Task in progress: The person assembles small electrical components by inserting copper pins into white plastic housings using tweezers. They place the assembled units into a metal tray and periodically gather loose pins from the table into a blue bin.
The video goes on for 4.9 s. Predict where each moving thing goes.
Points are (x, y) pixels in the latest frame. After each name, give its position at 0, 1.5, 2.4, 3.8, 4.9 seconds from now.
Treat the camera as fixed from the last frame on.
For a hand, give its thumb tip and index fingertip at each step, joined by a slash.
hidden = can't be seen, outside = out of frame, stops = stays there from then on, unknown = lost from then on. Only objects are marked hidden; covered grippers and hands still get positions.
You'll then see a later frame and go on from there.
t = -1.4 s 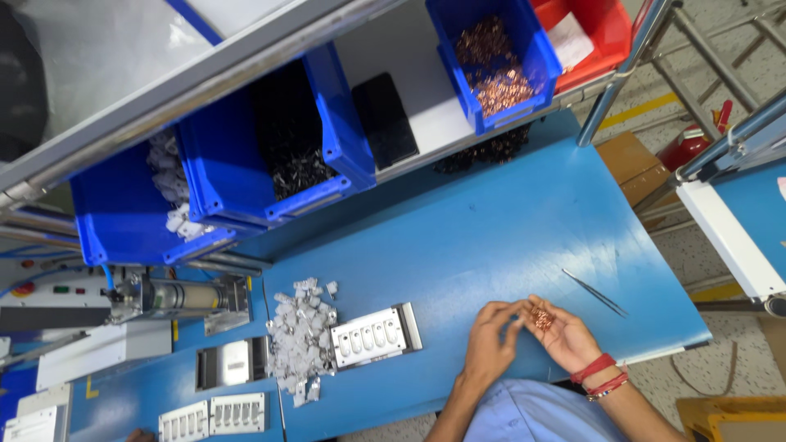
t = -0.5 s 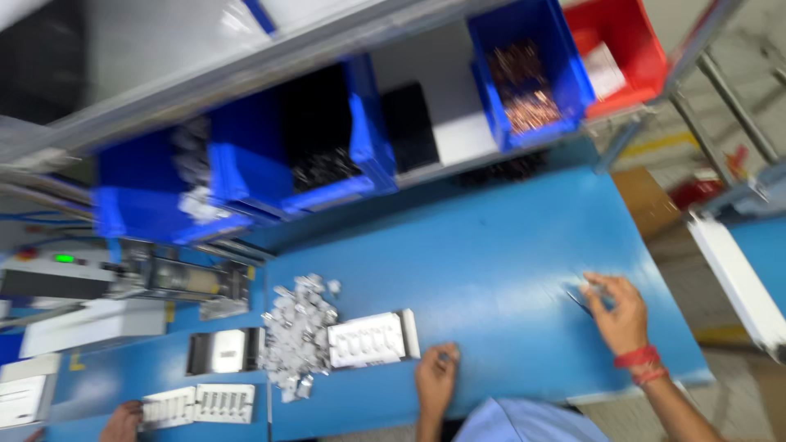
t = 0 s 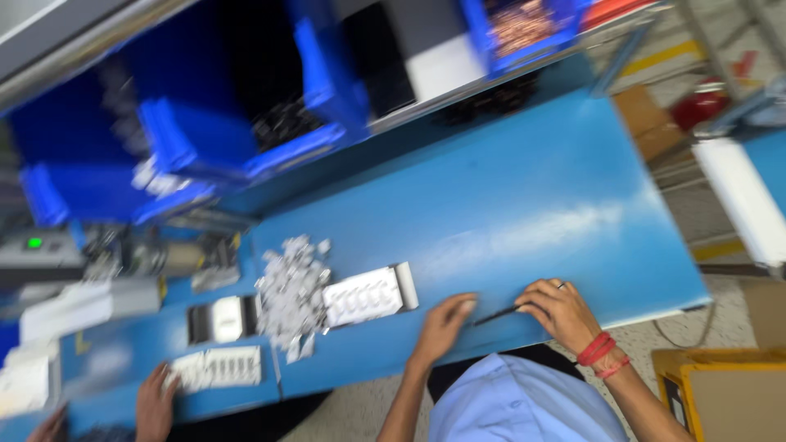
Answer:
metal tweezers: (499, 314) hidden hidden (369, 337) (369, 337)
pile of black and copper pins: (491, 102) (491, 102) hidden (498, 133) (493, 243)
left hand: (471, 305)/(473, 296) (426, 132)/(411, 123) (463, 105)/(450, 89) (486, 130)/(478, 122) (485, 239)/(490, 223)
right hand: (523, 310)/(522, 304) (545, 118)/(554, 94) (517, 86)/(523, 77) (493, 120)/(488, 113) (499, 235)/(497, 214)

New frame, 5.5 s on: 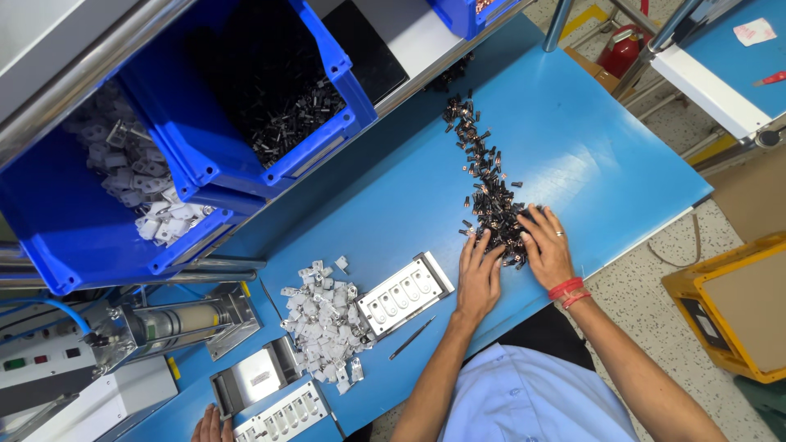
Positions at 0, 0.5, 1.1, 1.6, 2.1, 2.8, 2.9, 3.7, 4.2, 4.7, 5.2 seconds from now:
metal tweezers: (413, 338) (406, 344) (415, 334) (419, 339) (495, 330) (481, 315) (483, 323) (424, 361) (442, 316) (457, 302) (446, 338)
white plastic housing: hidden hidden hidden hidden (353, 374) (437, 353) (439, 346) (415, 350) (375, 308) stops
white plastic housing: hidden hidden hidden hidden hidden (347, 387) (347, 387) (347, 387) (347, 387) (349, 389) (417, 345)
left hand: (498, 262)/(502, 248) (448, 333)/(443, 323) (418, 342)/(408, 337) (432, 345)/(427, 340) (376, 383)/(361, 376) (447, 343)/(437, 345) (449, 344)/(438, 330) (428, 355)/(425, 334) (393, 308)/(377, 296) (375, 379)/(368, 377) (427, 353)/(416, 340)
right hand: (521, 229)/(515, 211) (517, 243)/(509, 228) (503, 262)/(487, 249) (489, 314)/(470, 301) (503, 334)/(494, 321) (484, 332)/(483, 320) (484, 342)/(479, 332) (448, 363)/(437, 356) (455, 318)/(449, 309) (466, 303)/(467, 292) (448, 350)/(449, 340)

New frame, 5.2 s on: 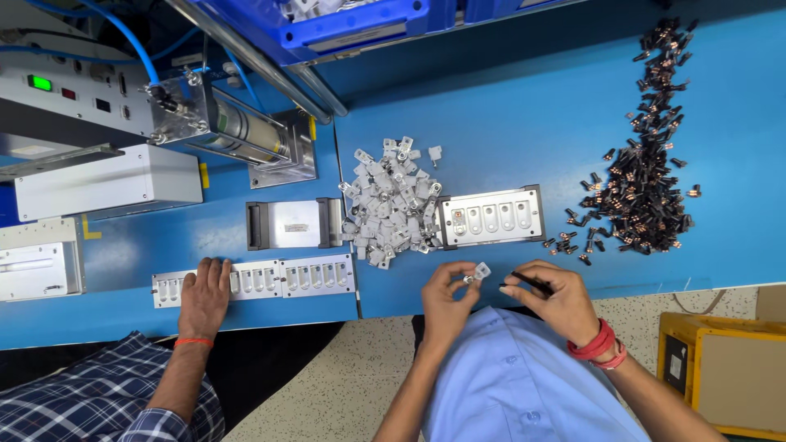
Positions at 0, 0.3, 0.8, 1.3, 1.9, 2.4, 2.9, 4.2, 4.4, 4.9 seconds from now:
metal tweezers: (533, 282) (539, 264) (535, 290) (513, 287) (607, 246) (580, 227) (591, 232) (550, 279) (547, 296) (531, 292)
white plastic housing: (479, 273) (508, 273) (486, 277) (478, 267) (475, 219) stops
white plastic housing: (435, 153) (435, 153) (435, 153) (435, 153) (437, 153) (463, 185) (500, 277) stops
left hand: (476, 283)/(472, 267) (496, 281)/(502, 257) (494, 281)/(493, 266) (478, 271)/(487, 250) (464, 176)/(445, 155) (463, 187)/(463, 182) (511, 280)/(506, 263) (510, 281)/(508, 264) (511, 282)/(510, 264) (493, 281)/(506, 259)
right hand: (507, 292)/(511, 283) (509, 283)/(522, 273) (532, 300)/(531, 290) (516, 303)/(519, 292) (597, 245)/(592, 237) (554, 237)/(572, 231) (573, 238)/(576, 232) (535, 284)/(533, 272) (546, 308)/(545, 299) (527, 299)/(526, 292)

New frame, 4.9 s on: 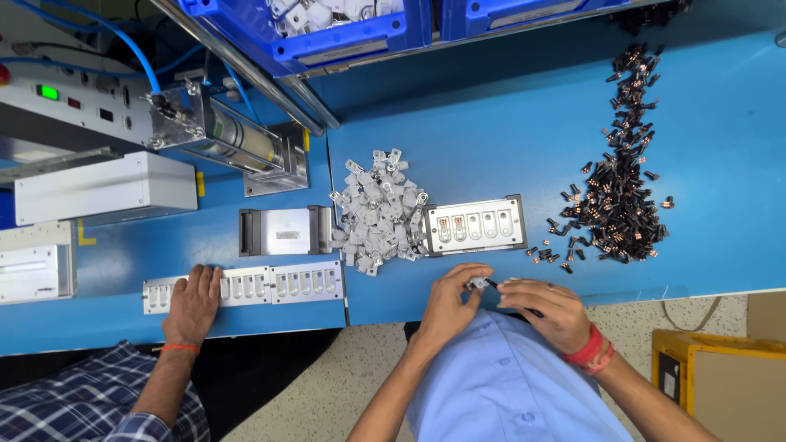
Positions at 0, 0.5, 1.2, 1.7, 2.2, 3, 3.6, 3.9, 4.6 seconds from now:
metal tweezers: (513, 298) (553, 282) (558, 259) (526, 285) (532, 306) (584, 285) (567, 273) (526, 296) (523, 306)
white plastic housing: (478, 282) (473, 225) stops
white plastic housing: hidden hidden (423, 238) (491, 285) (490, 282) (490, 224) stops
white plastic housing: hidden hidden hidden hidden hidden hidden (414, 244) (483, 283) (490, 289)
left hand: (477, 289)/(489, 267) (469, 230)/(458, 204) (430, 243)/(424, 223) (492, 293)/(497, 268) (497, 288)/(502, 267) (484, 237)/(469, 206) (419, 246)/(416, 232) (489, 295)/(491, 271) (494, 297)/(502, 274)
right hand: (510, 305)/(508, 298) (552, 286)/(554, 277) (538, 269)/(560, 256) (508, 292)/(506, 283) (534, 320)/(534, 307) (573, 281)/(573, 272) (548, 279)/(561, 277) (510, 299)/(510, 285) (511, 314)/(512, 301)

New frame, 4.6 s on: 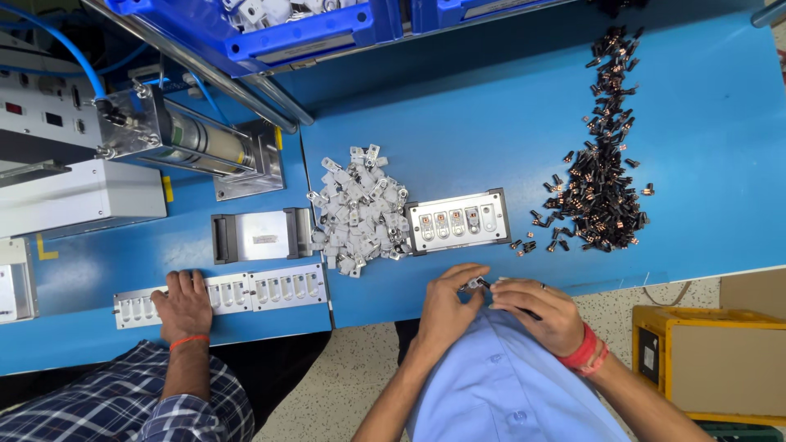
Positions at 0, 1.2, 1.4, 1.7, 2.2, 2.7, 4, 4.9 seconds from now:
metal tweezers: (508, 301) (511, 214) (511, 216) (504, 210) (508, 226) (494, 252) (525, 264) (543, 259)
five-slot metal tray: (457, 222) (457, 222) (457, 222) (456, 218) (366, 239) (275, 230) hidden hidden
five-slot metal tray: (289, 286) (289, 286) (289, 286) (289, 286) (289, 286) (289, 286) (288, 288) (467, 220)
white plastic housing: (426, 227) (426, 227) (426, 227) (425, 222) (340, 231) hidden hidden hidden
white plastic housing: (442, 225) (442, 225) (442, 225) (440, 220) (357, 231) hidden hidden hidden
white plastic housing: (457, 222) (457, 222) (457, 222) (456, 218) (373, 231) hidden hidden hidden
white plastic housing: (473, 220) (473, 220) (473, 220) (471, 215) (389, 232) hidden hidden hidden
white plastic housing: (475, 284) (487, 214) (487, 214) (485, 212) (412, 228) hidden hidden hidden
left hand: (479, 293)/(486, 269) (476, 238)/(467, 206) (478, 263)/(472, 246) (453, 229)/(449, 221) (372, 248)/(368, 233) (269, 234)/(272, 217) (327, 309)/(286, 263) (487, 251)/(461, 194)
right hand: (497, 310)/(497, 297) (495, 227)/(500, 201) (494, 227)/(498, 202) (489, 226)/(491, 196) (486, 241)/(495, 203) (481, 257)/(483, 238) (513, 270)/(516, 251) (529, 259)/(531, 244)

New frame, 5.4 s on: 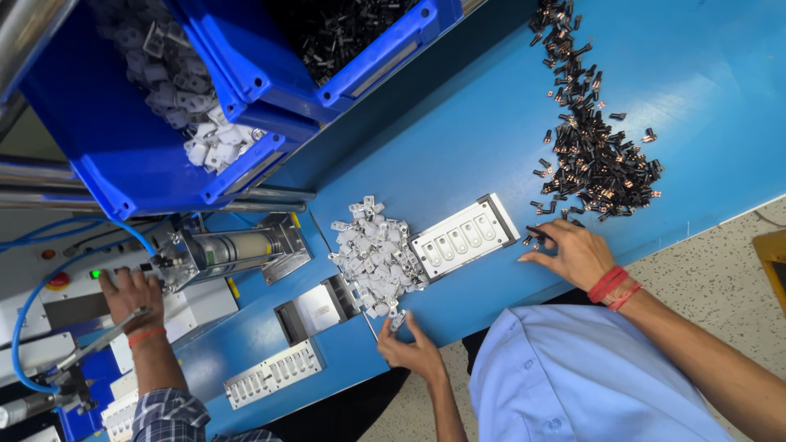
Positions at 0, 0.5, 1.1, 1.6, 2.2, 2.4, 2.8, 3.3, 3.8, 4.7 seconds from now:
metal tweezers: (543, 237) (539, 268) (521, 265) (530, 282) (514, 311) (513, 308) (516, 303) (511, 301) (514, 294) (547, 248)
white plastic housing: (397, 320) (469, 303) (488, 299) (492, 298) (483, 303) (484, 303) (488, 300) (475, 297) (431, 251) (442, 252)
left hand: (410, 313)/(386, 319) (475, 307)/(464, 292) (495, 305)/(494, 279) (509, 291)/(503, 280) (494, 302)/(493, 284) (495, 301)/(494, 284) (498, 299)/(497, 282) (476, 303)/(479, 283) (445, 258)/(427, 248) (418, 289)/(398, 286)
right hand: (525, 259)/(536, 232) (521, 288)/(520, 282) (502, 289)/(507, 284) (532, 289)/(525, 280) (515, 323)/(505, 313) (512, 319)/(502, 309) (517, 312)/(505, 303) (516, 316)/(506, 306) (520, 308)/(513, 301) (539, 257)/(534, 250)

